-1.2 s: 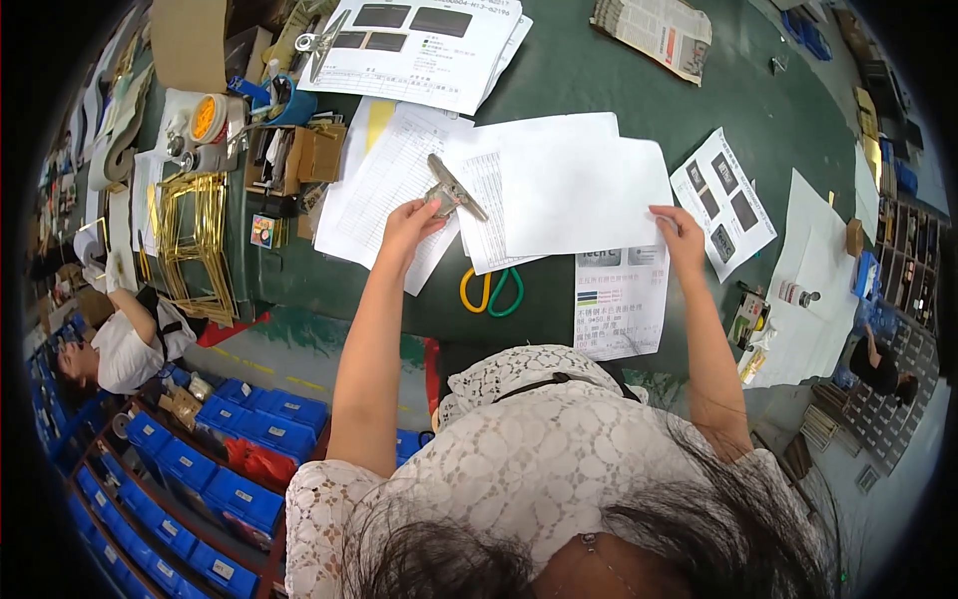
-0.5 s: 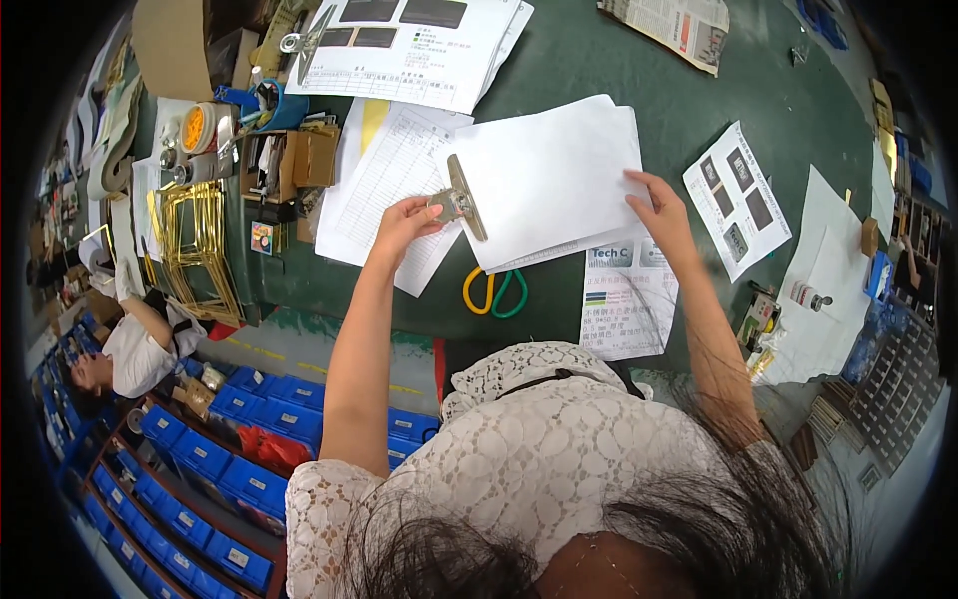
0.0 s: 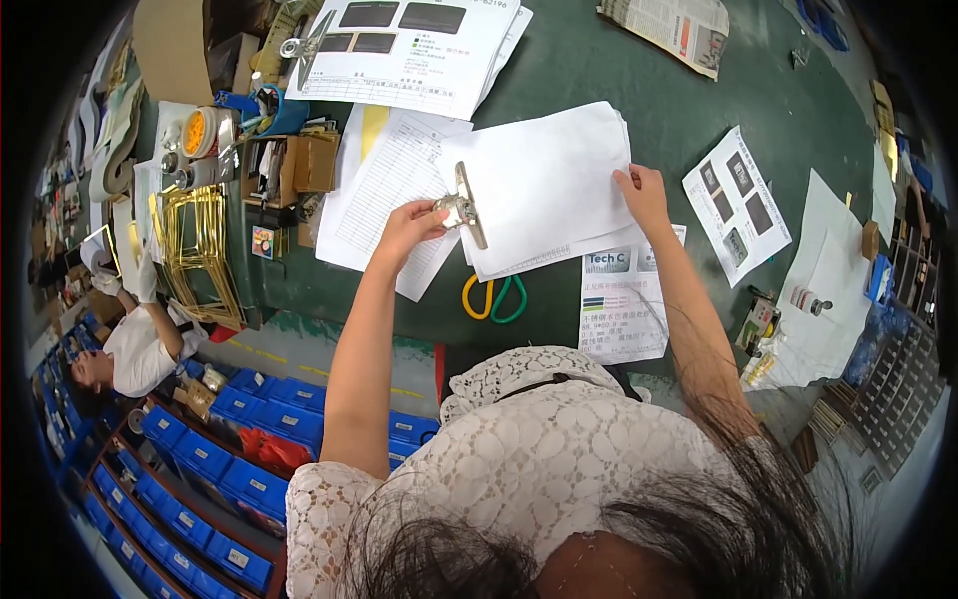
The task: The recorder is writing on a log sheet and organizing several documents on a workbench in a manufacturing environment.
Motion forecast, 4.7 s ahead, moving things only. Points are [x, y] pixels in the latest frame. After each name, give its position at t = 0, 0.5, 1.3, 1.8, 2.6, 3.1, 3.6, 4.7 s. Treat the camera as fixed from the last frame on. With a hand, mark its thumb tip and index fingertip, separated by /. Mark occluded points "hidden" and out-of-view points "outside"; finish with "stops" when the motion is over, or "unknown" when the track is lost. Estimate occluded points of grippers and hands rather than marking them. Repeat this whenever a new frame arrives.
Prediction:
paper stack with metal clip: [539, 189] [577, 173] [361, 43] [399, 41] stops
Tech C printed sheet: [626, 298] [626, 298] [626, 298] [626, 298] [622, 302] [673, 313] [695, 313] [722, 337]
sheet with dark label pictures: [737, 205] [737, 205] [737, 205] [737, 205] [737, 205] [737, 205] [724, 209] [655, 318]
Tech C metal nameplate: [735, 247] [735, 247] [735, 247] [735, 247] [727, 242] [736, 287] [699, 324] [714, 338]
left hand: [446, 209]/[442, 208] [523, 185]/[525, 189] [308, 77]/[302, 63] [505, 219]/[506, 200] [555, 262]/[555, 254] [625, 265]/[634, 257] [672, 178]/[670, 155] [564, 333]/[558, 320]
right hand: [616, 174]/[628, 169] [629, 235]/[631, 197] [696, 216]/[707, 214] [721, 260]/[733, 272] [715, 253]/[732, 244] [717, 298]/[734, 289] [673, 348]/[700, 332] [681, 387]/[694, 375]

